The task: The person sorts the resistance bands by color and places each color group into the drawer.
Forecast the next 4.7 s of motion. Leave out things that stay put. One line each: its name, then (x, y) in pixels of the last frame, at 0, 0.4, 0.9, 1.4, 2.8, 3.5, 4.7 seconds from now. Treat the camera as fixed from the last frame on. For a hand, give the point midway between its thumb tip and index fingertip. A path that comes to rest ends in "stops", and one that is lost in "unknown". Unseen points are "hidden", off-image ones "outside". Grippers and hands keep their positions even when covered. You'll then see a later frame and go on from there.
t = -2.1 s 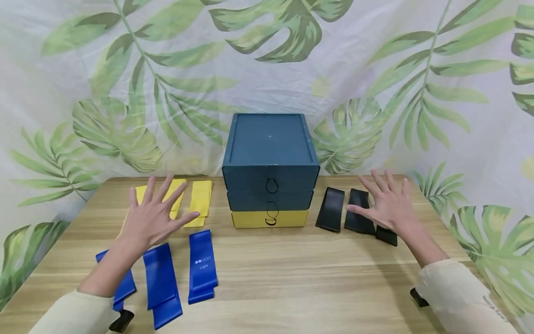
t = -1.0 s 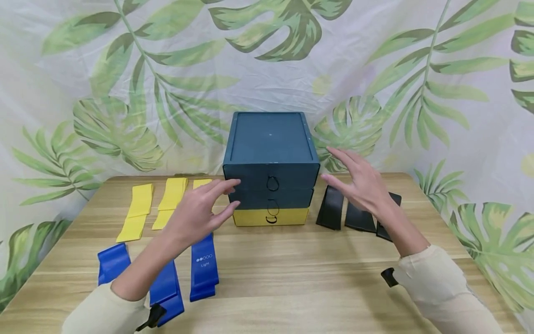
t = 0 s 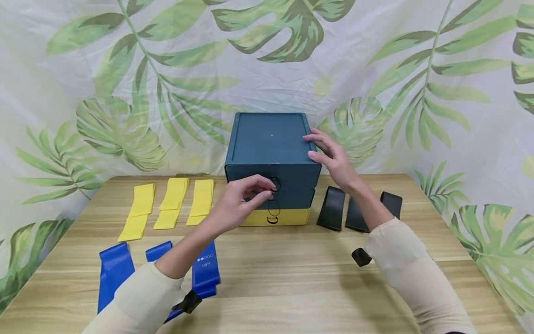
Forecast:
teal plastic drawer with loop handle: (273, 177) (273, 176) (273, 177) (273, 182) (275, 200) (275, 208) (275, 207)
left hand: (264, 192) (266, 191) (266, 193) (266, 200) (267, 222) (267, 231) (222, 232)

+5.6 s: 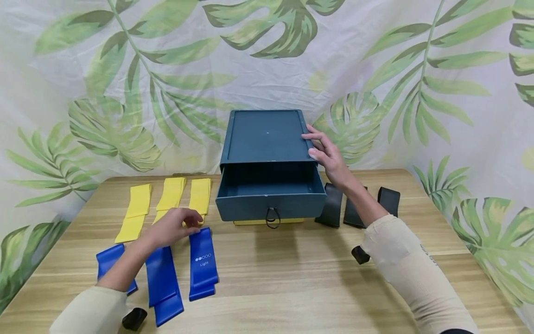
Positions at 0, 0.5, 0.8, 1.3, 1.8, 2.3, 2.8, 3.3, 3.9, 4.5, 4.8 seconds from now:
blue resistance band: (202, 263) (201, 261) (202, 257) (208, 241) (208, 233) (206, 209) (204, 194) (200, 161) (266, 135) (319, 159) (288, 178)
left hand: (193, 224) (194, 229) (193, 225) (196, 214) (197, 208) (193, 193) (185, 173) (175, 136) (250, 102) (309, 132) (281, 155)

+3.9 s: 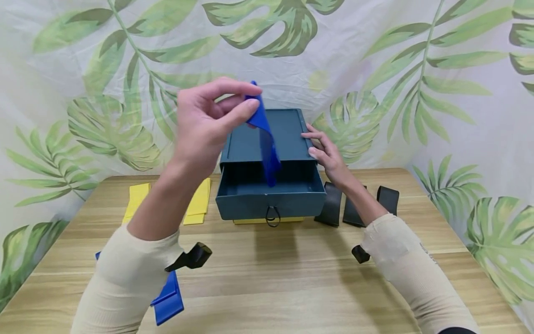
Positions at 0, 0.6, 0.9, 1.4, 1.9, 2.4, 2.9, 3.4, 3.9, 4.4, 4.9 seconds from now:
blue resistance band: (265, 135) (319, 159) (288, 178) (267, 186) (265, 188) stops
blue resistance band: (169, 292) (169, 292) (169, 292) (169, 292) (169, 292) (169, 292) (169, 292) (169, 292) (160, 280) (161, 280) (168, 266)
left hand: (250, 102) (309, 132) (281, 154) (244, 175) (238, 177) (234, 177) (195, 172) (173, 208) (160, 240) (157, 243) (168, 230)

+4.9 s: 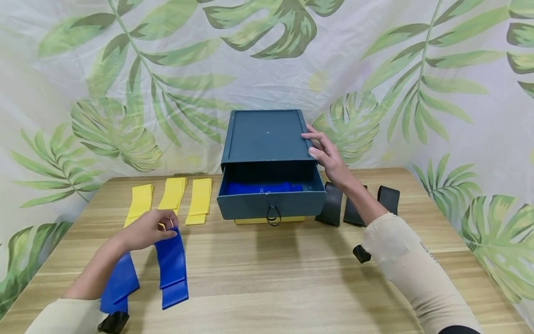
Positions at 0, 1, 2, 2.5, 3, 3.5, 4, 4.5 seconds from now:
blue resistance band: (172, 265) (188, 244) (198, 213) (201, 206) (194, 185) (202, 151) (252, 137) (300, 159)
left hand: (171, 230) (183, 219) (187, 194) (189, 187) (180, 169) (184, 133) (240, 116) (293, 134)

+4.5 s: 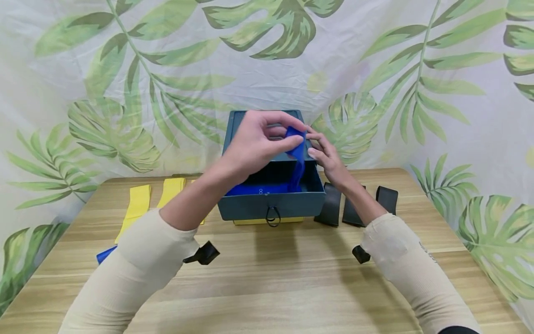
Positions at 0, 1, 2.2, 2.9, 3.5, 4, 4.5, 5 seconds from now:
blue resistance band: (299, 160) (276, 181) (269, 187) stops
blue resistance band: (106, 254) (106, 254) (106, 254) (106, 254) (106, 254) (106, 254) (115, 286) (115, 282)
left hand: (292, 135) (272, 166) (238, 179) (188, 175) (144, 203) (115, 232) (112, 247) (110, 243)

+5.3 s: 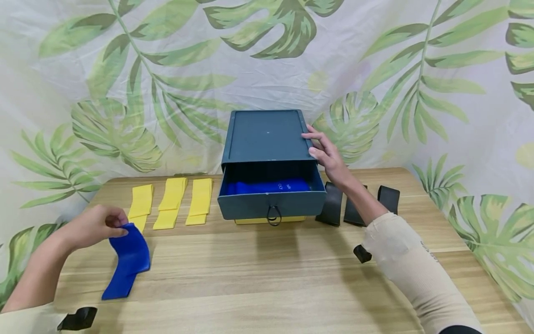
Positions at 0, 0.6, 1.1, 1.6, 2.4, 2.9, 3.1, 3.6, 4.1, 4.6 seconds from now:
blue resistance band: (131, 259) (151, 231) (170, 212) (181, 192) (205, 153) (229, 134) (245, 131) (282, 143) (308, 148) (279, 165)
left hand: (121, 231) (137, 206) (152, 193) (166, 175) (189, 132) (219, 109) (238, 106) (281, 112) (303, 120) (261, 144)

